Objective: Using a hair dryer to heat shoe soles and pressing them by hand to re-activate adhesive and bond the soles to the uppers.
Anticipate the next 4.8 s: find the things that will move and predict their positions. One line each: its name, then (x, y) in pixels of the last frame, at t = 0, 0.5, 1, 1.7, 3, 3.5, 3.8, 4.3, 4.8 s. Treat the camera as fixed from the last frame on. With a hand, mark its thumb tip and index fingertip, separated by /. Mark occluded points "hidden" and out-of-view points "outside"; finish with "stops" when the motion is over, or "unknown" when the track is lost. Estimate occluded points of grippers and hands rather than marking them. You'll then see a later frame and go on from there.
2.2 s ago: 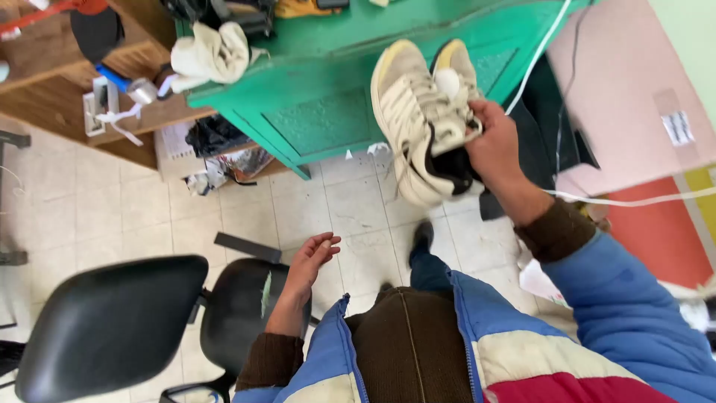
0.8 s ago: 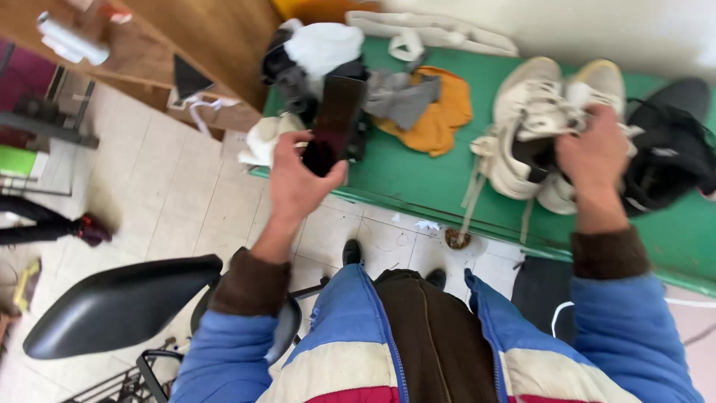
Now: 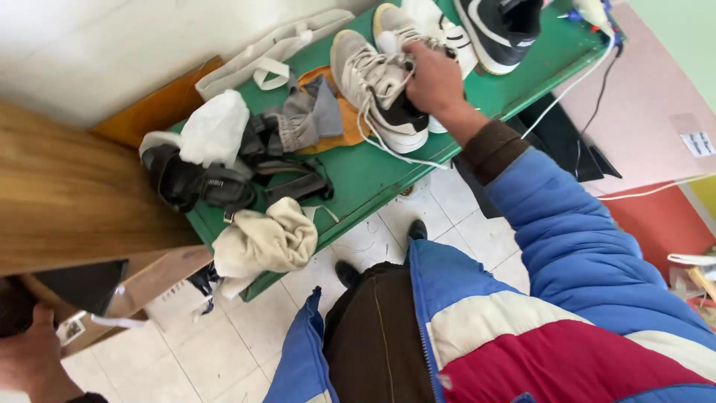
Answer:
black Nike sneaker with gum sole: (500, 25) (500, 25) (495, 13) (493, 28) (455, 113) (440, 133) (444, 142) (449, 156) (456, 153)
right hand: (415, 73)/(409, 49) (471, 57)/(476, 29) (510, 25)/(518, 17) (525, 58)/(526, 52) (632, 106)/(610, 125) (640, 113)/(617, 133) (642, 116)/(619, 139) (647, 127)/(620, 152) (648, 128)/(621, 153)

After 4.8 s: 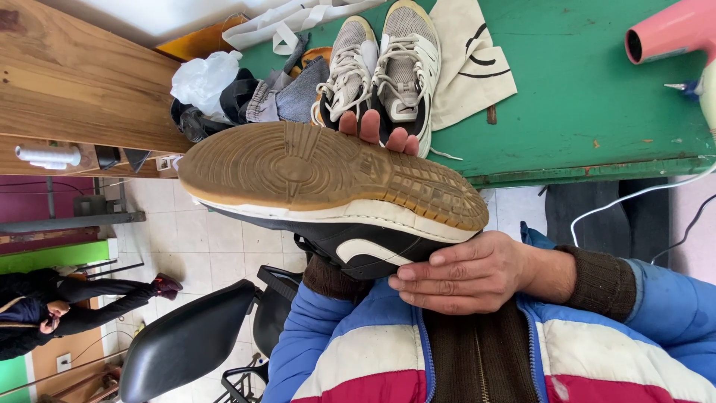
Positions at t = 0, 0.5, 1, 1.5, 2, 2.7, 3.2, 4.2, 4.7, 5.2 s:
black Nike sneaker with gum sole: (338, 197) (346, 191) (386, 162) (506, 110) (509, 97) (486, 116) (494, 150) (487, 175) (477, 173) (472, 163)
pink and white hair dryer: (686, 28) (686, 28) (686, 28) (686, 28) (686, 28) outside outside (612, 357) (518, 354) (623, 375)
left hand: (310, 157)/(330, 149) (310, 124)/(335, 120) (347, 86)/(376, 91) (439, 181)/(445, 166) (506, 158)/(499, 135) (466, 174)/(462, 144) (464, 202)/(466, 172) (440, 214)/(456, 189) (433, 222)/(440, 196) (430, 215)/(440, 180)
right hand: (438, 299)/(395, 301) (439, 296)/(401, 298) (466, 250)/(459, 168) (487, 220)/(545, 152) (546, 198)/(592, 141) outside (711, 329)/outside outside (504, 342)/(596, 344) outside

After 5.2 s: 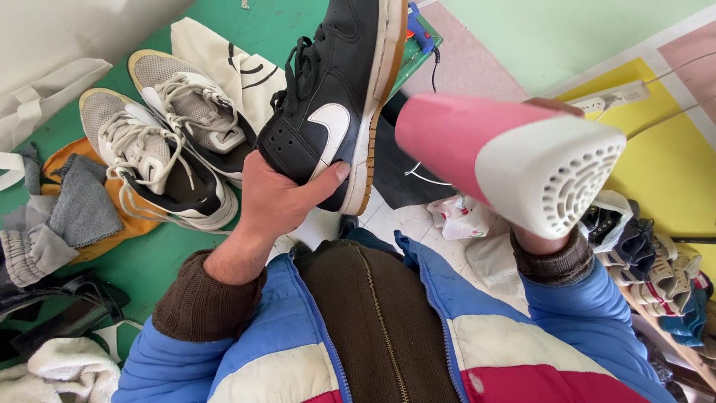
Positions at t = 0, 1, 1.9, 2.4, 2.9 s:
black Nike sneaker with gum sole: (338, 101) (333, 108) stops
pink and white hair dryer: (506, 154) (498, 157) (465, 204) (465, 197) (484, 169)
left hand: (341, 165)/(325, 136) (338, 174)/(320, 145) stops
right hand: (574, 133)/(563, 117) (559, 116)/(572, 122) (456, 176)/(477, 170) (455, 178)/(480, 164) (549, 121)/(565, 136)

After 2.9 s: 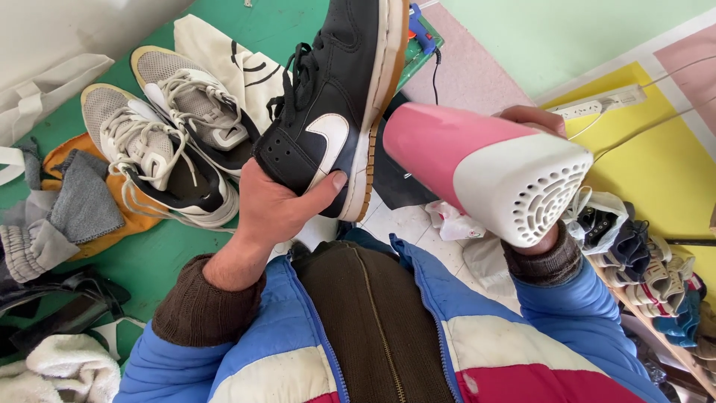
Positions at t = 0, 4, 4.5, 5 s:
black Nike sneaker with gum sole: (336, 109) (347, 120) stops
pink and white hair dryer: (486, 166) (479, 183) (500, 179) (492, 181)
left hand: (339, 174)/(321, 140) (347, 184)/(334, 155) (347, 179)/(336, 170) (345, 181)/(334, 168)
right hand: (550, 119)/(565, 133) (489, 189)/(502, 156) (581, 171)/(572, 130) (579, 165)/(568, 132)

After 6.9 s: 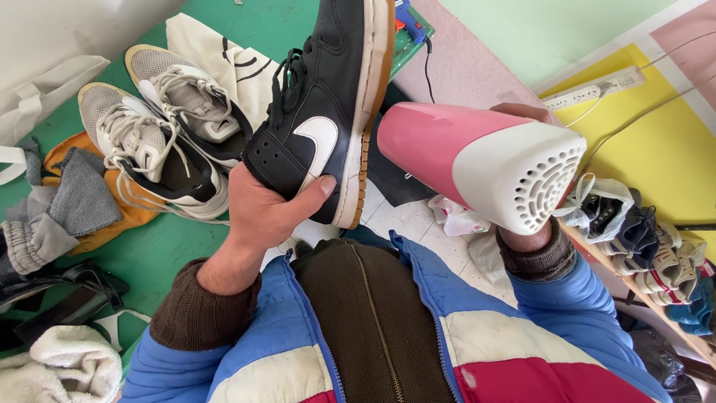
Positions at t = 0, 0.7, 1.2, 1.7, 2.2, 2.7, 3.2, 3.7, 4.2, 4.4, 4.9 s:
pink and white hair dryer: (479, 160) (464, 168) (464, 171) (447, 185) (443, 195) (443, 188) (440, 182) (432, 197) (449, 166) stops
right hand: (559, 125)/(549, 120) (554, 122)/(547, 117) (529, 172)/(504, 165) (461, 175)/(463, 161) (455, 166)/(462, 162) (471, 159)/(466, 158) (479, 149)/(459, 153) (458, 172)/(459, 151) (461, 157)/(458, 144) (461, 151)/(457, 138) (464, 148)/(459, 136)

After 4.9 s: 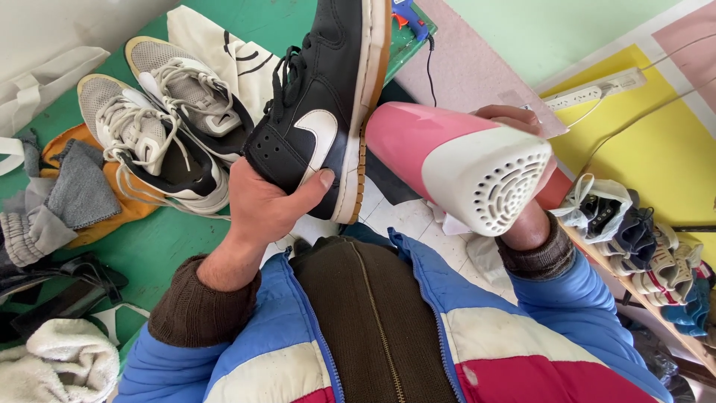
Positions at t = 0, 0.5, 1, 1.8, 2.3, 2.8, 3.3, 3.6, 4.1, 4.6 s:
pink and white hair dryer: (456, 161) (458, 158) (450, 169) (436, 192) (445, 162) (454, 153) (466, 158) (468, 157) (449, 172) (436, 184)
right hand: (469, 144)/(464, 131) (473, 138)/(466, 129) (473, 145)/(464, 136) (456, 168)/(460, 148) (479, 145)/(481, 130) (533, 142)/(507, 126) (504, 177)/(486, 128) (479, 196)/(482, 128) (458, 200)/(478, 133) (459, 161)/(467, 140)

